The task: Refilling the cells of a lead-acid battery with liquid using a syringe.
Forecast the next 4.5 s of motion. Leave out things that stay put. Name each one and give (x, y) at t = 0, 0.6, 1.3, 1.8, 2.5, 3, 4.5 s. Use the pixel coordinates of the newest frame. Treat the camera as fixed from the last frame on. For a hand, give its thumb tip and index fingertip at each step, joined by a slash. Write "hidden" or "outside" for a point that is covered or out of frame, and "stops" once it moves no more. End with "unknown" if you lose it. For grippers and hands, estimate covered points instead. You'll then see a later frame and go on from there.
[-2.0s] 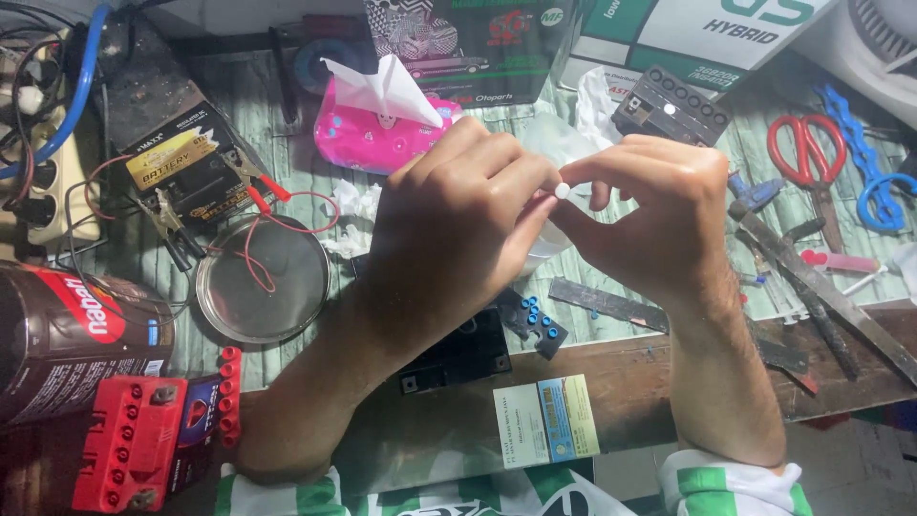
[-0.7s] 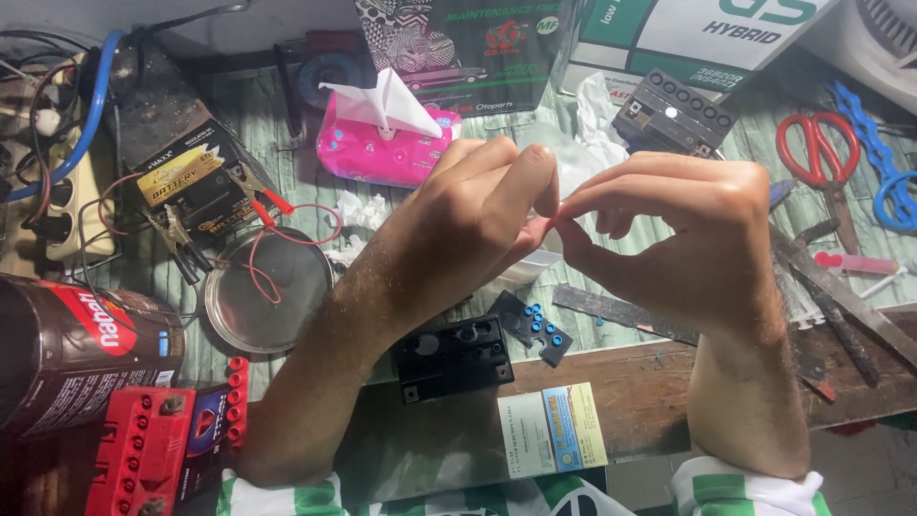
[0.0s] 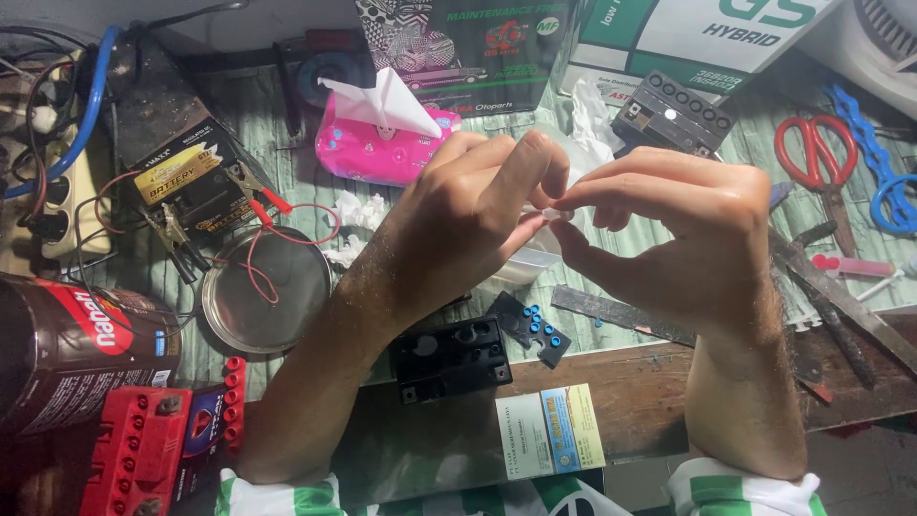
clear syringe with white plunger: (549, 215) (553, 219) (553, 223) (557, 230) (596, 327) (536, 484) (421, 384)
left hand: (552, 214)/(552, 183) (546, 212)/(542, 189) (542, 210)/(538, 196) (545, 211)/(547, 202) (574, 256)/(589, 295) (532, 411)/(512, 489) (439, 391)/(396, 389)
right hand: (543, 219)/(557, 212) (568, 207)/(586, 226) (605, 230)/(647, 241) (640, 309)/(666, 234) (677, 442)/(592, 323) outside/(541, 416) (440, 387)/(441, 364)

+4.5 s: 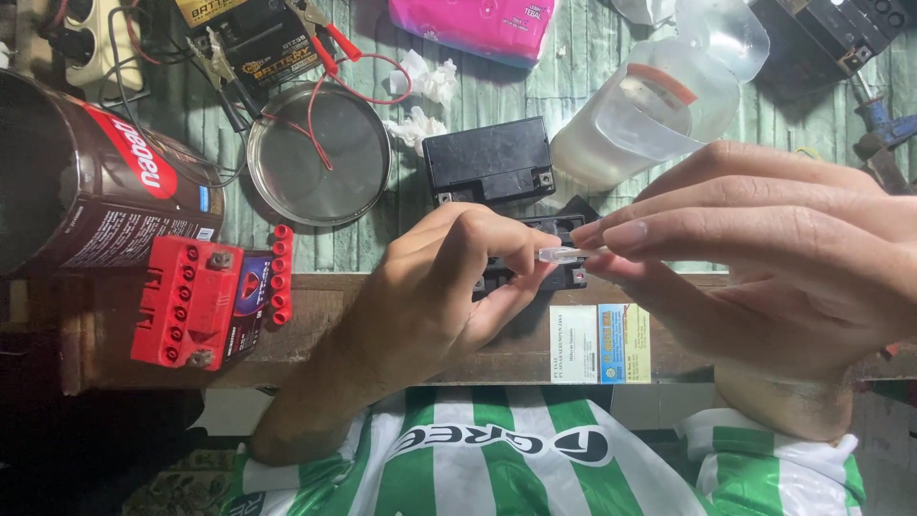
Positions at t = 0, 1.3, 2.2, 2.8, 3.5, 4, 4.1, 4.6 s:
clear syringe with white plunger: (555, 255) (543, 242) (540, 245) (538, 251) stops
left hand: (551, 273)/(520, 259) (544, 256)/(544, 239) (542, 254)/(539, 242) (535, 258)/(540, 247) stops
right hand: (589, 257)/(612, 225) (560, 247)/(571, 225) (566, 262)/(561, 227) (563, 250)/(572, 232) (551, 249)/(572, 247) (556, 245)/(567, 240) (555, 246)/(565, 241) (533, 269)/(546, 246)

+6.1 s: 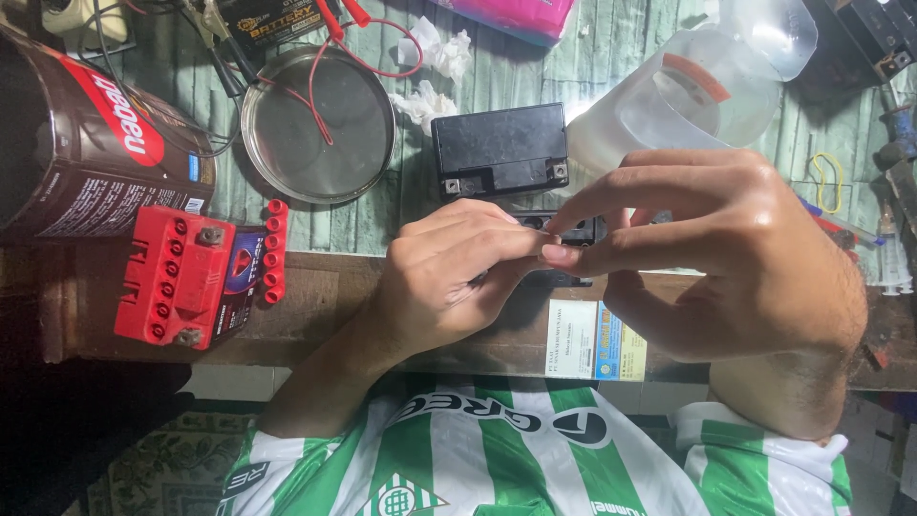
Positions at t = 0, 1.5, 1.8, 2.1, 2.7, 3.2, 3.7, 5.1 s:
clear syringe with white plunger: (549, 244) outside outside (850, 74) (770, 80) (779, 78) (819, 75) (889, 251)
left hand: (544, 255)/(547, 248) outside outside (828, 94)/(845, 63) (774, 79)/(764, 71) (778, 73)/(765, 77) (789, 72)/(761, 80) outside
right hand: (599, 250)/(548, 266) outside outside (879, 45)/(888, 70) (783, 78)/(790, 81) (794, 78)/(806, 94) (874, 96)/(903, 114) outside

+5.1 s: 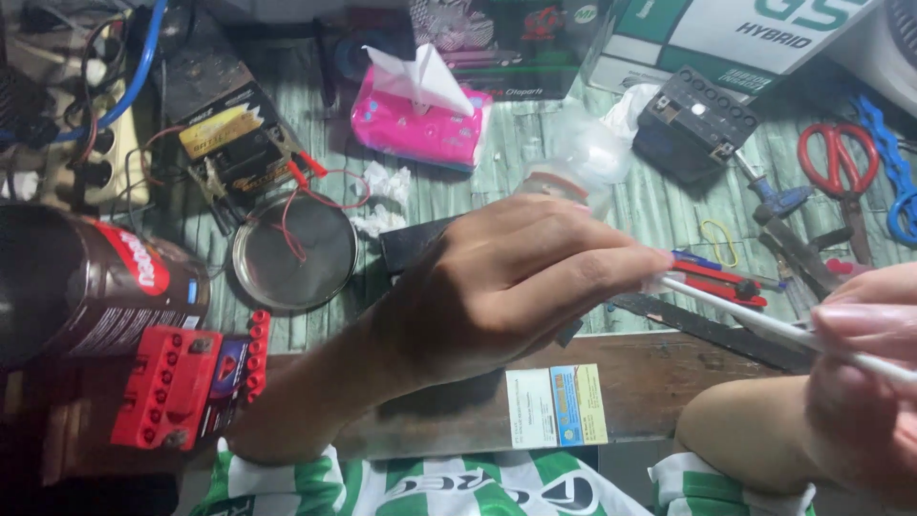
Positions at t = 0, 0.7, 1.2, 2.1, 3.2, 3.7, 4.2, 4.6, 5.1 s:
clear syringe with white plunger: (662, 281) (464, 321) (447, 313) (425, 309) (428, 315) (425, 317) (425, 317) (425, 319) (515, 301)
left hand: (631, 282)/(657, 262) (457, 337)/(457, 313) (446, 324)/(446, 305) (436, 320)/(437, 308) (437, 323)/(439, 311) (435, 326)/(436, 311) (432, 320)/(433, 308) (434, 321)/(435, 307) (444, 337)/(440, 319)
right hand: (858, 379)/(827, 327) (508, 289)/(536, 277) (471, 286)/(494, 283) (436, 308)/(441, 298) (431, 324)/(437, 317) (446, 301)/(427, 328) (446, 306)/(420, 329) (455, 304)/(424, 328) (443, 338)/(441, 324)

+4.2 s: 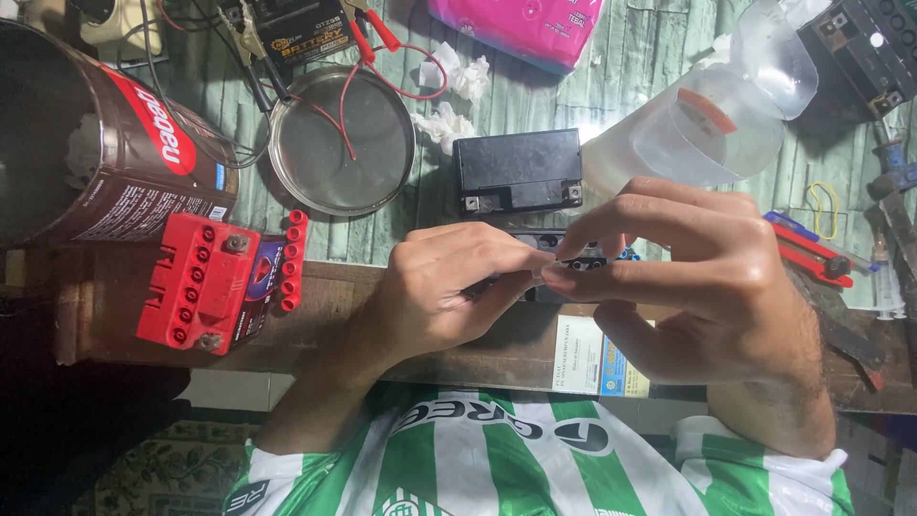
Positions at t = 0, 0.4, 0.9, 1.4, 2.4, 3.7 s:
clear syringe with white plunger: (542, 271) (537, 272) (688, 276) outside (788, 124) (821, 118)
left hand: (539, 272)/(550, 259) (539, 272)/(550, 258) (583, 306)/(585, 284) outside (779, 110)/(781, 105) (777, 102)/(782, 113)
right hand: (578, 263)/(547, 290) (583, 261)/(544, 287) (592, 311)/(598, 296) (911, 290)/outside (826, 110)/(827, 148) outside

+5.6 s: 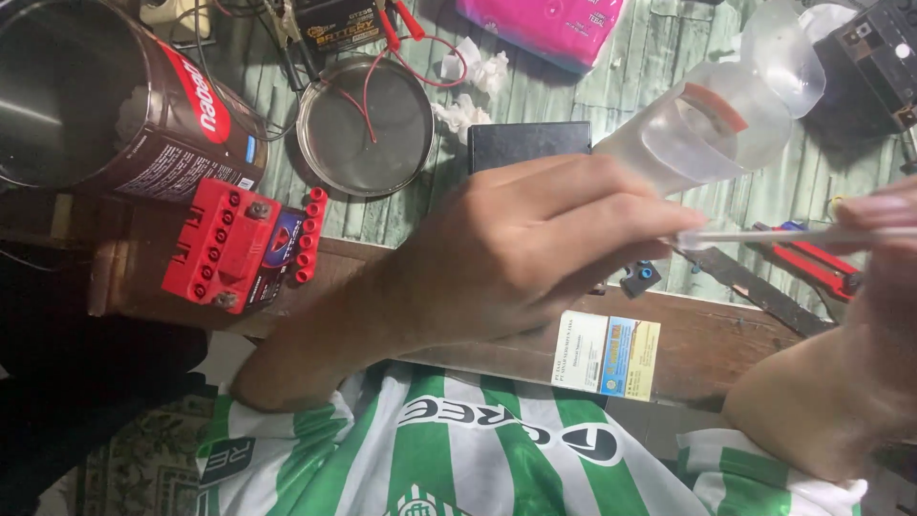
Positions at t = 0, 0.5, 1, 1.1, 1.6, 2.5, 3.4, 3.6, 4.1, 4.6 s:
clear syringe with white plunger: (695, 239) (580, 230) (588, 236) (592, 233) (582, 223) (563, 219) (558, 220) (556, 222) (550, 224) (547, 227)
left hand: (661, 254)/(692, 223) (563, 244)/(573, 217) (574, 247)/(585, 220) (580, 245)/(591, 218) (573, 238)/(584, 213) (559, 236)/(564, 216) (552, 235)/(560, 218) stops
right hand: outside/(867, 236) (656, 201)/(704, 180) (689, 226)/(729, 196) (682, 222)/(727, 192) (628, 212)/(653, 183) (599, 205)/(605, 181) (574, 216)/(592, 203) (571, 214)/(583, 210) (558, 225)/(589, 237) (591, 224)/(569, 248)

